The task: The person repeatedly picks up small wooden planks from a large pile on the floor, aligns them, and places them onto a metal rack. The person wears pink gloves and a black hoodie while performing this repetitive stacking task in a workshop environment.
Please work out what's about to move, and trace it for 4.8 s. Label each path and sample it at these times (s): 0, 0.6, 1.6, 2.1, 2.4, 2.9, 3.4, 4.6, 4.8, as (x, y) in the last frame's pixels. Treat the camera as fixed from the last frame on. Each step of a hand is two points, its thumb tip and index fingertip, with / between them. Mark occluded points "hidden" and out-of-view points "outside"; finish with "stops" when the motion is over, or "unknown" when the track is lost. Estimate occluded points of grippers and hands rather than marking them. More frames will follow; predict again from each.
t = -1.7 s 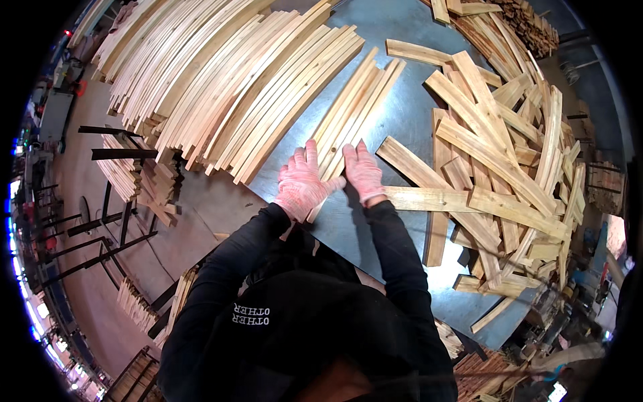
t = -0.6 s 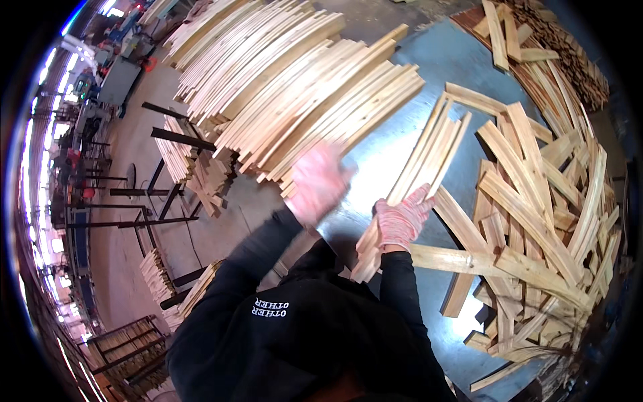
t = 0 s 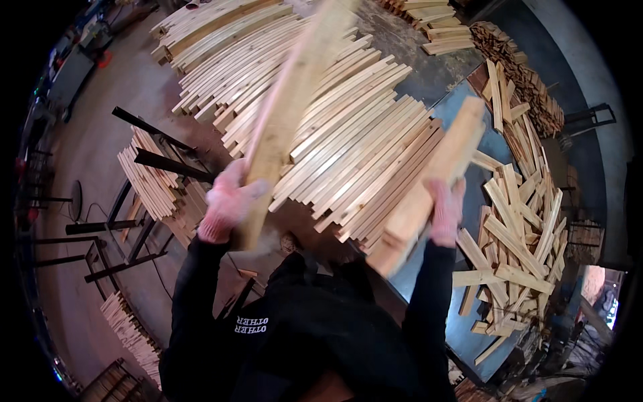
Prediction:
bundle of short wooden planks: (432, 186) (343, 165) hidden hidden hidden hidden hidden hidden hidden
pale wooden plank: (289, 116) (113, 197) hidden hidden hidden hidden hidden hidden hidden
brownish wooden plank: (480, 277) hidden hidden (477, 283) (483, 285) (490, 283) (503, 267) stops
left hand: (263, 181)/(258, 167) (130, 223)/(130, 219) (126, 180)/(129, 180) (414, 238)/(414, 230) (446, 276)/(435, 278) (439, 287)/(432, 281) (457, 271)/(449, 270) (450, 253)/(445, 251) (456, 256)/(450, 251)
right hand: (435, 193)/(459, 187) (357, 123)/(387, 124) (404, 184)/(415, 186) (457, 270)/(464, 288) (452, 294)/(451, 297) (505, 258)/(520, 246) (489, 256)/(504, 244) (474, 272)/(481, 259) (497, 270)/(512, 259)

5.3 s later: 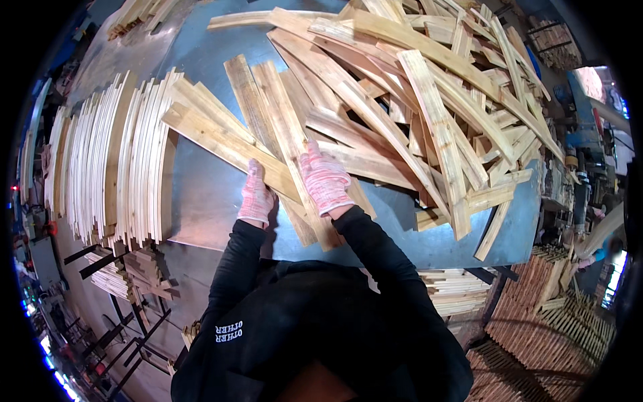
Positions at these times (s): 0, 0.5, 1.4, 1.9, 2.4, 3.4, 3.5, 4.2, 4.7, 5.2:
bundle of pale wooden planks: (236, 146) (211, 130) (207, 145) (211, 142) (204, 169) (204, 169) (204, 169) (194, 168) (218, 153) (230, 167)
reddish wooden plank: hidden hidden hidden (335, 83) (355, 83) (249, 146) (249, 147) (221, 151) hidden hidden
knotty wooden plank: hidden hidden hidden hidden hidden (303, 123) (301, 129) (243, 129) (275, 121) (275, 114)
left hand: (258, 157)/(263, 155) (231, 159)/(202, 146) (224, 184)/(190, 168) (225, 193)/(188, 175) (331, 172)/(316, 145) (244, 190)/(269, 185) (241, 194)/(269, 192) (218, 214)/(213, 211) (235, 211)/(196, 193) (214, 202)/(230, 191)
right hand: (302, 152)/(309, 146) (263, 151)/(265, 118) (339, 42)/(351, 19) (421, 115)/(427, 79) (383, 126)/(374, 109) (306, 198)/(304, 197) (300, 203)/(297, 203) (239, 203)/(261, 177) (272, 189)/(272, 189) (242, 193)/(247, 171)

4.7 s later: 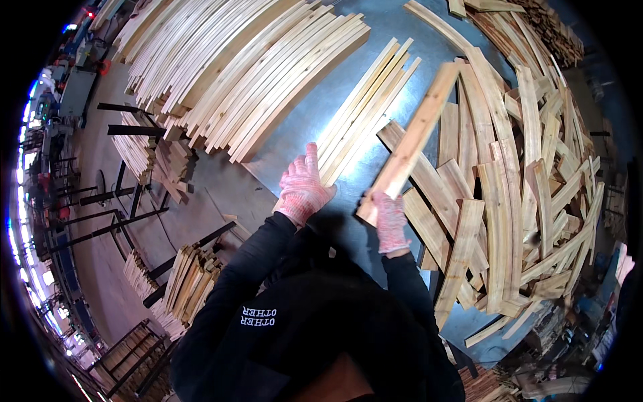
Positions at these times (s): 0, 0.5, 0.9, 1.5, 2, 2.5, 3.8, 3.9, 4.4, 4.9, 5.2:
bundle of pale wooden planks: (352, 126) (356, 148) (363, 140) (265, 80) (165, 58) (274, 78) (253, 72) (254, 74) hidden hidden hidden
knotty wooden plank: (414, 136) (427, 139) stops
yellowish wooden plank: hidden hidden hidden hidden hidden hidden hidden hidden (142, 77) (276, 55) (349, 122)
tan wooden plank: hidden hidden hidden hidden hidden hidden hidden hidden (261, 53) (458, 88) (366, 142)
left hand: (335, 189)/(305, 145) (322, 168)/(341, 168) (350, 190)/(334, 162) (238, 129)/(235, 102) (142, 134)/(156, 99) (244, 107)/(252, 89) (196, 140)/(188, 119) (199, 138)/(190, 119) (114, 180)/(118, 168) (222, 126)/(224, 120) (277, 156)/(288, 168)
right hand: (378, 193)/(373, 190) (359, 182)/(371, 163) (346, 185)/(363, 165) (243, 116)/(265, 100) (205, 98)/(249, 87) (254, 73)/(287, 75) (224, 78)/(274, 76) (226, 78)/(274, 74) (219, 73)/(266, 74) (440, 123)/(437, 107) (384, 120)/(389, 118)

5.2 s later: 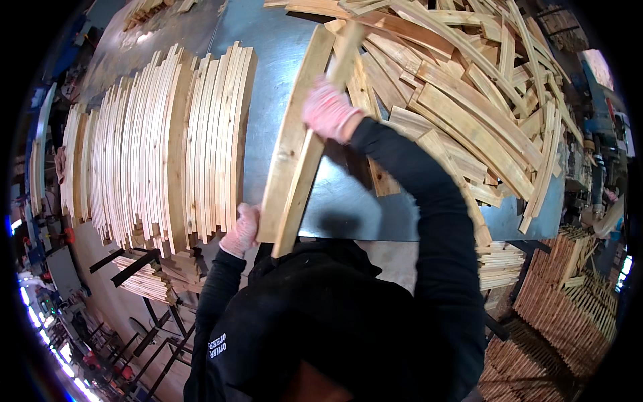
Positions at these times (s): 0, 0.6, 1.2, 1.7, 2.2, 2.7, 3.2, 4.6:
knotty wooden plank: (366, 111) (358, 122) (346, 128) hidden hidden hidden hidden hidden
yellowish wooden plank: (291, 136) (296, 138) (305, 141) (307, 144) (286, 133) (137, 293) (151, 320) hidden
short wooden plank: (457, 186) (457, 186) (457, 186) (452, 185) (402, 128) hidden hidden hidden
left hand: (259, 206)/(275, 207) (296, 215)/(289, 204) (315, 210)/(308, 196) (324, 206)/(315, 199) (309, 214)/(282, 211) (192, 308)/(186, 309) (172, 319)/(175, 325) (374, 207)/(376, 200)
right hand: (315, 113)/(318, 108) (375, 172)/(376, 156) (367, 176)/(362, 164) (446, 202)/(464, 180) (413, 158)/(423, 123) (400, 158)/(415, 133) (225, 222)/(219, 199) (401, 184)/(413, 161)

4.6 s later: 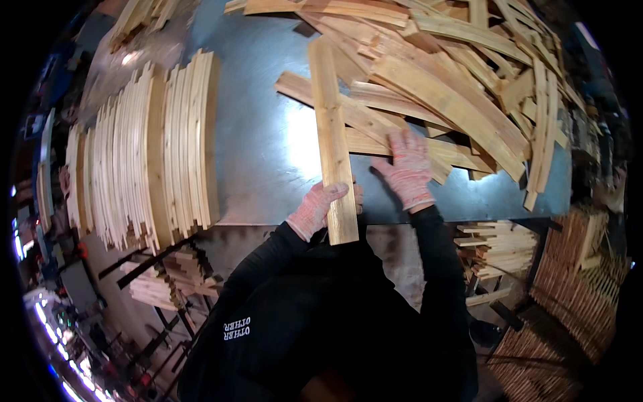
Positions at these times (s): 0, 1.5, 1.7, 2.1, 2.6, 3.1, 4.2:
bundle of short wooden planks: (334, 141) (323, 132) (310, 134) (286, 128) (289, 122) stops
light wooden plank: hidden hidden hidden (444, 112) (423, 99) (332, 118) hidden
left hand: (345, 187)/(351, 181) (338, 160)/(335, 160) (325, 161)/(317, 166) (313, 184)/(268, 168) (309, 183)/(266, 168) (309, 188)/(264, 172) (316, 188)/(272, 178)
right hand: (380, 162)/(392, 137) (456, 129)/(456, 101) (443, 131)/(441, 106) (369, 118)/(373, 95) (459, 122)/(447, 99) (333, 111)/(332, 113) (330, 112)/(331, 121)

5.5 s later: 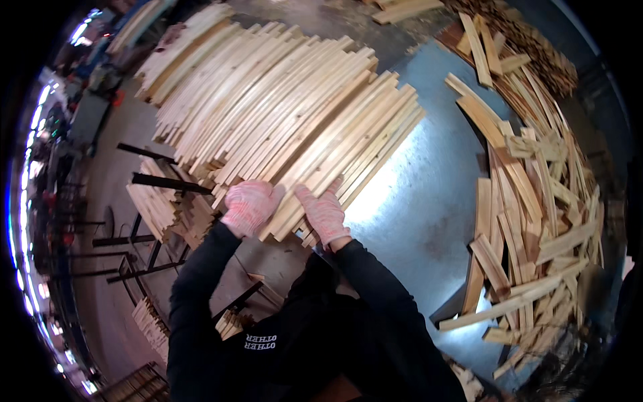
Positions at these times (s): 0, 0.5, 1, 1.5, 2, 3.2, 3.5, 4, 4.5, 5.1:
small bunch of wooden planks: hidden hidden (510, 276) (435, 235) (444, 242) (434, 255) (423, 253) (438, 244) (427, 230) (417, 240)
reddish wooden plank: hidden hidden hidden (561, 216) (453, 236) hidden hidden hidden hidden hidden
left hand: (289, 196)/(273, 196) (299, 197)/(284, 162) (433, 265)/(425, 233) (430, 271)/(427, 267) (432, 274)/(427, 271) (425, 267)/(420, 262) (428, 267)/(414, 261) (440, 265)/(429, 258) (417, 272)/(390, 241) (391, 262)/(421, 262)
right hand: (299, 188)/(347, 180) (457, 236)/(473, 237) (487, 288)/(493, 269) (540, 254)/(552, 250) (508, 282)/(526, 294) (446, 280)/(460, 260) (510, 289)/(526, 271) (414, 308)/(447, 278) (400, 282)/(403, 274) (456, 290)/(478, 281)

